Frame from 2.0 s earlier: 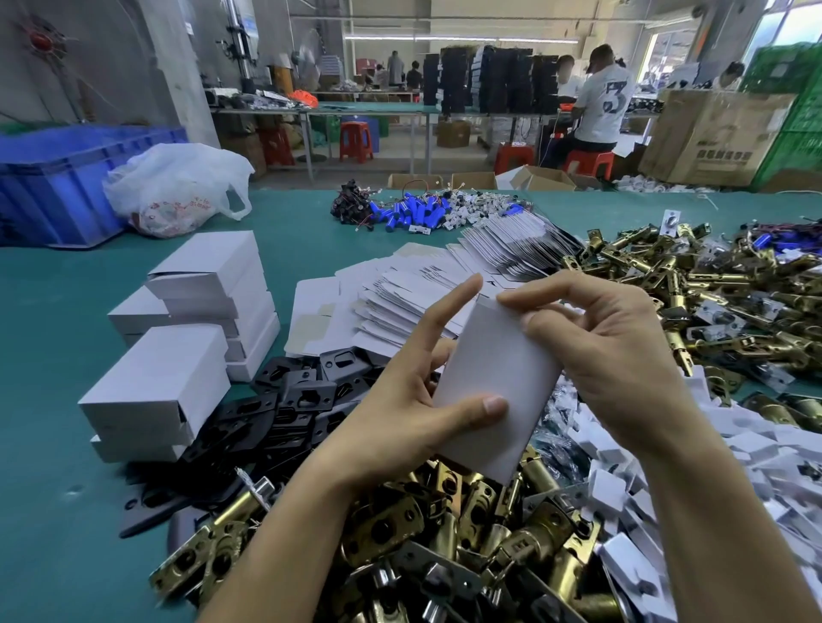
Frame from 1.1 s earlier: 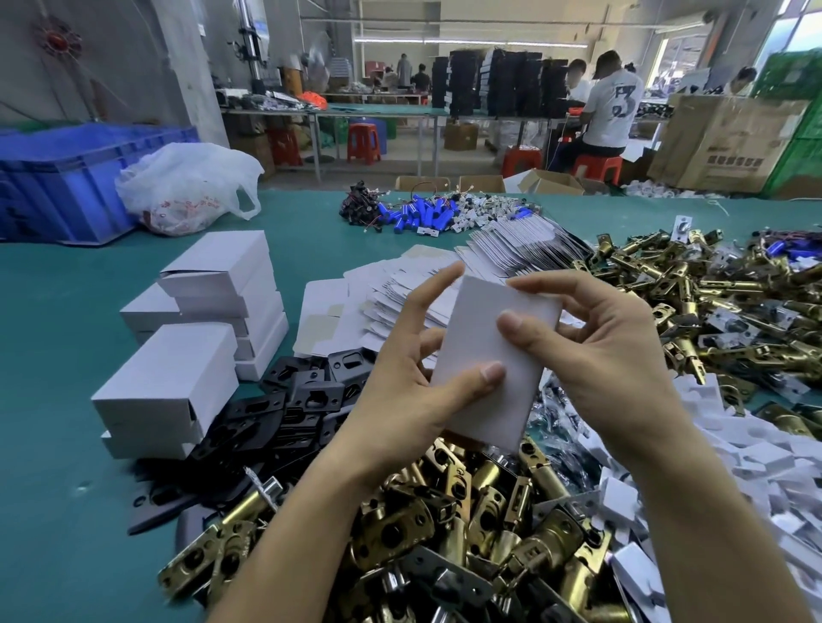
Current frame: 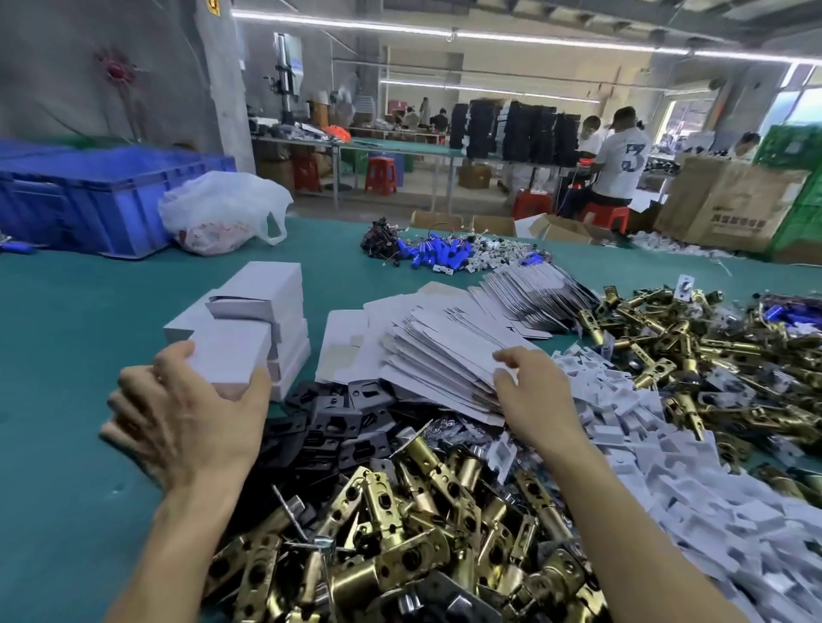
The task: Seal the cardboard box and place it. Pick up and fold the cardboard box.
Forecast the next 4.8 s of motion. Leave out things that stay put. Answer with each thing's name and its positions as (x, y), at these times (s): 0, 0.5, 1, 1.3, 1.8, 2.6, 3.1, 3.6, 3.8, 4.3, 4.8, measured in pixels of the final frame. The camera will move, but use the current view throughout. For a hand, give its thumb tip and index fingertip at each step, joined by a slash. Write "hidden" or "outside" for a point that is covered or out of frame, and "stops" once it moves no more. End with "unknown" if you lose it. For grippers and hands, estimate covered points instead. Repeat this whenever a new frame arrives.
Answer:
small white cardboard box: hidden (462, 346) (414, 332) (406, 363) (431, 391) (451, 389) (443, 382) (434, 335) (469, 342) (478, 383) (485, 414)
left hand: (266, 371)/(186, 354) (268, 386)/(228, 343) (450, 325)/(356, 279) (421, 308)/(399, 310) (432, 316)/(484, 354) (476, 330)/(468, 351) (462, 319)/(415, 310) (489, 365)/(413, 300) (512, 383)/(425, 271) (518, 397)/(479, 339) (502, 381)/(495, 339)
right hand: (502, 364)/(494, 350) (499, 376)/(490, 373) (475, 358)/(468, 322) (448, 398)/(425, 368) (442, 437)/(429, 352) (458, 398)/(453, 360) (464, 392)/(461, 368) (473, 397)/(482, 324) (480, 376)/(512, 299) (501, 373)/(494, 363) (569, 343)/(590, 313)

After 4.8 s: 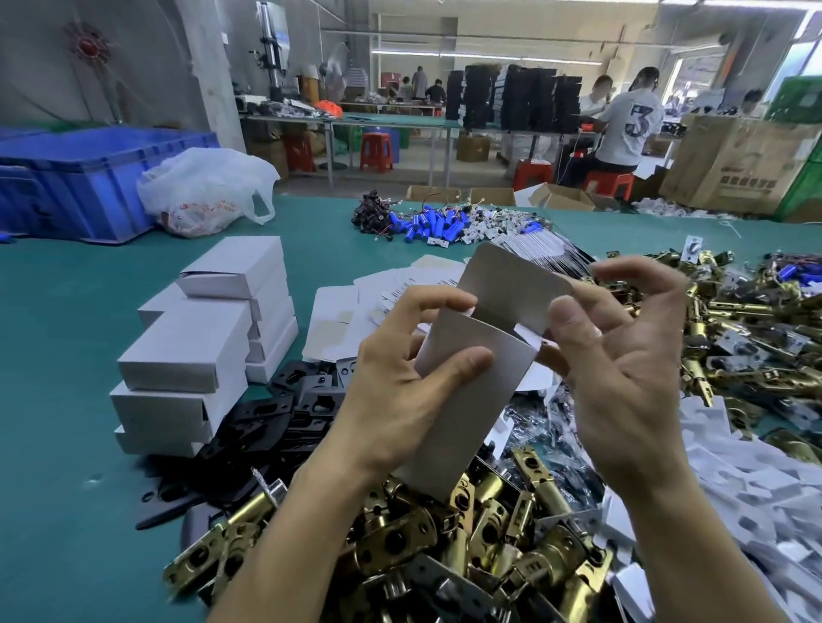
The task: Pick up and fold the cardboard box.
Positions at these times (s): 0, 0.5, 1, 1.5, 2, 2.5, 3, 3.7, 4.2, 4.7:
small white cardboard box: (470, 385) (471, 393) (475, 393) (475, 395) (462, 400) (456, 371) (448, 403) (449, 337) (437, 317) (471, 318)
left hand: (490, 349)/(480, 301) (502, 354)/(476, 288) (503, 354)/(481, 289) (500, 355)/(473, 276) (491, 344)/(476, 306) (447, 282)/(431, 262) (479, 316)/(455, 280) (418, 279)/(408, 289) (450, 297)/(386, 273) (450, 320)/(418, 293)
right hand: (563, 301)/(587, 265) (511, 330)/(521, 314) (527, 330)/(521, 310) (514, 333)/(516, 313) (508, 357)/(501, 335) (465, 378)/(466, 307) (444, 378)/(430, 342) (502, 347)/(493, 323) (510, 345)/(514, 311) (517, 337)/(536, 284)

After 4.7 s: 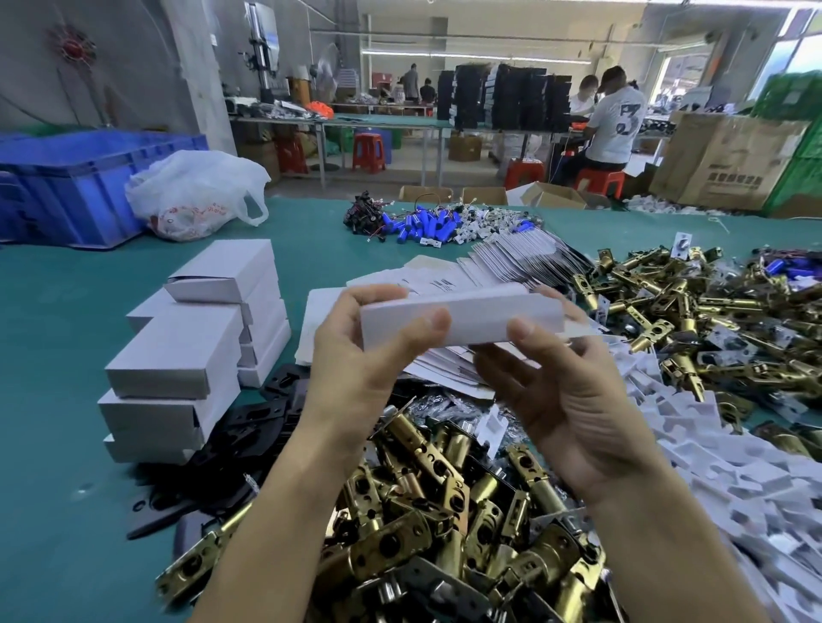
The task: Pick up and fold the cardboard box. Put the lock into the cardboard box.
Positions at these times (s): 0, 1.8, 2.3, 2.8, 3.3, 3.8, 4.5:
small white cardboard box: (462, 319) (477, 334) (514, 339) (462, 320) (439, 311) (444, 316) (481, 336)
white plastic insert: hidden hidden hidden hidden hidden (610, 376) (527, 306)
left hand: (440, 321)/(409, 294) (488, 390)/(437, 269) (547, 405)/(498, 280) (515, 368)/(445, 288) (515, 359)/(409, 275) (511, 362)/(423, 300) (516, 389)/(446, 302)

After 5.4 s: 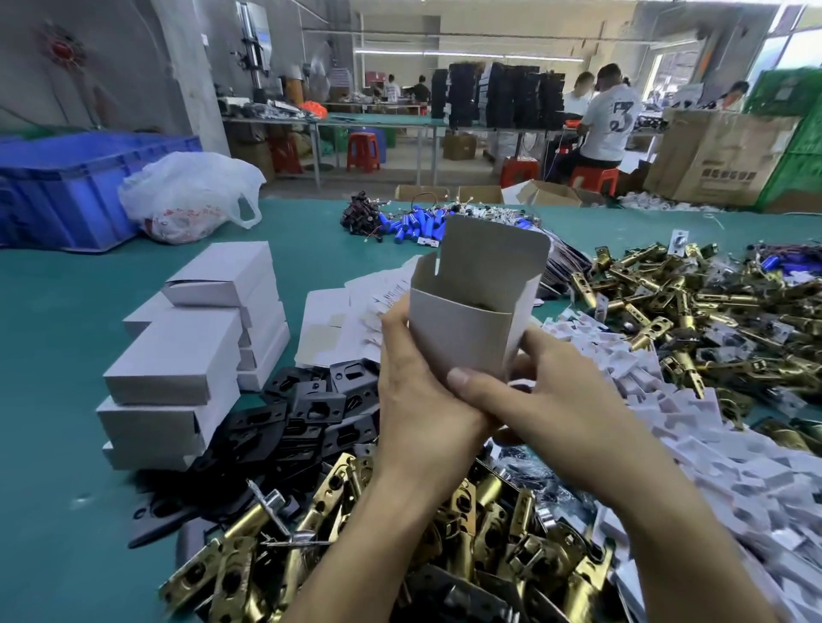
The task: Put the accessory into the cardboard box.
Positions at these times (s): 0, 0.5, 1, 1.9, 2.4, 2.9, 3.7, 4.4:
small white cardboard box: (469, 321) (529, 319) (514, 337) (497, 360) (502, 359) (492, 364) (484, 370) (469, 363)
black strike plate: hidden hidden hidden hidden hidden (396, 320) (496, 305) hidden
left hand: (522, 378)/(449, 302) (469, 394)/(462, 310) (316, 417)/(325, 396) (353, 419)/(355, 397) (366, 401)/(360, 405) (384, 317)/(382, 296) (478, 296)/(481, 290) (449, 303)/(452, 286)
right hand: (448, 378)/(469, 348) (493, 389)/(511, 345) (490, 401)/(506, 357) (476, 419)/(488, 372) (478, 424)/(484, 373) (481, 419)/(495, 372) (469, 430)/(471, 375) (466, 423)/(468, 372)

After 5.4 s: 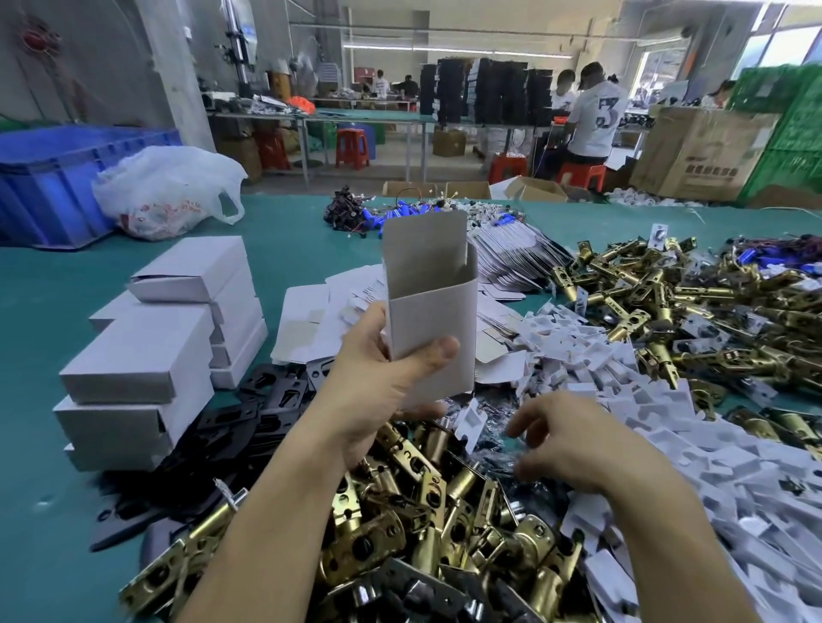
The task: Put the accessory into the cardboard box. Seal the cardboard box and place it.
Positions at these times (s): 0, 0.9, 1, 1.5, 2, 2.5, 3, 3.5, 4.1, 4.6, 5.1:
small white cardboard box: (432, 328) (468, 370) (483, 385) (477, 383) (472, 378) (467, 354) (482, 366) (492, 381) (489, 381) (498, 386) (498, 390)
small clear bag of screws: hidden (577, 287) (555, 294) hidden hidden hidden hidden hidden hidden hidden hidden
left hand: (456, 348)/(437, 312) (484, 421)/(474, 374) (487, 434)/(486, 386) (483, 422)/(487, 378) (483, 409)/(489, 369) (489, 371)/(451, 275) (496, 377)/(466, 282) (500, 398)/(481, 304) (500, 398)/(466, 283) (506, 408)/(479, 277) (508, 405)/(490, 283)
right hand: (512, 475)/(501, 435) (606, 274)/(586, 266) (583, 278)/(561, 263) (511, 321)/(505, 350) (480, 350)/(464, 354) (508, 324)/(514, 281) (516, 335)/(505, 302) (572, 277)/(568, 259) (512, 327)/(513, 300) (536, 320)/(529, 312) (527, 320)/(530, 326)

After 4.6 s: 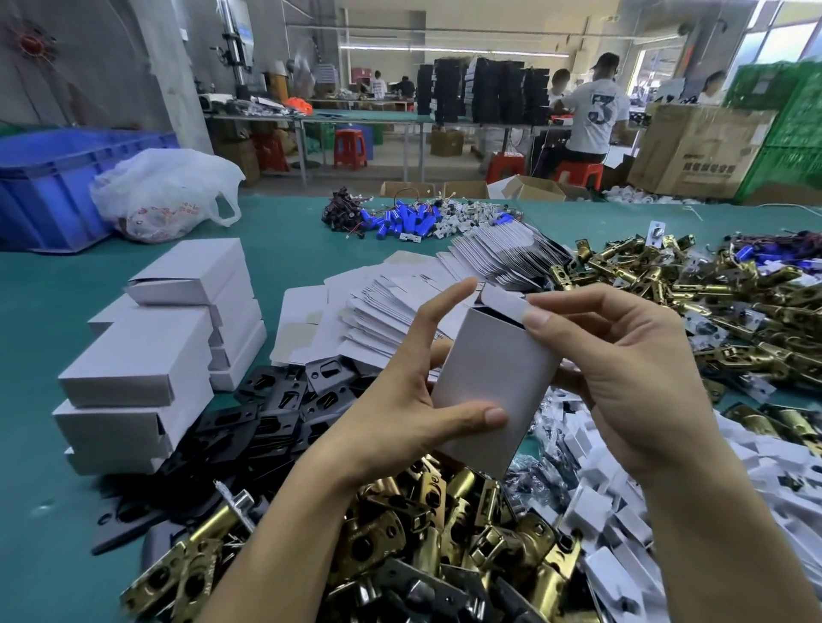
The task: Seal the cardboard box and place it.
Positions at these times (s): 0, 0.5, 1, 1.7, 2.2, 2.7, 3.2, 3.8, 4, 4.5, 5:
small white cardboard box: (137, 356) (137, 356) (137, 356) (137, 356) (137, 356) (137, 356) (137, 356) (137, 356) (137, 356) (149, 420) (125, 412)
small white cardboard box: (496, 385) (496, 390) (497, 401) (481, 392) (461, 367) (393, 301) (160, 305) (101, 314) (101, 314) (217, 394) (191, 402)
flat white box blank: hidden hidden hidden hidden hidden hidden hidden hidden hidden (433, 301) (385, 310)
left hand: (505, 407)/(477, 277) (507, 404)/(487, 282) (509, 416)/(500, 296) (492, 364)/(483, 276) (476, 338)/(452, 271) (428, 346)/(382, 259) (201, 344)/(178, 306) (182, 360)/(182, 307) (258, 326)/(247, 291) (274, 366)/(255, 342) (400, 305)/(328, 271)
right hand: (533, 319)/(526, 312) (525, 319)/(528, 325) (513, 322)/(532, 336) (506, 325)/(498, 318) (489, 330)/(495, 294) (487, 304)/(497, 279) (439, 366)/(436, 356) (441, 336)/(451, 312) (442, 328)/(446, 345) (449, 338)/(449, 335) (435, 354)/(427, 355)

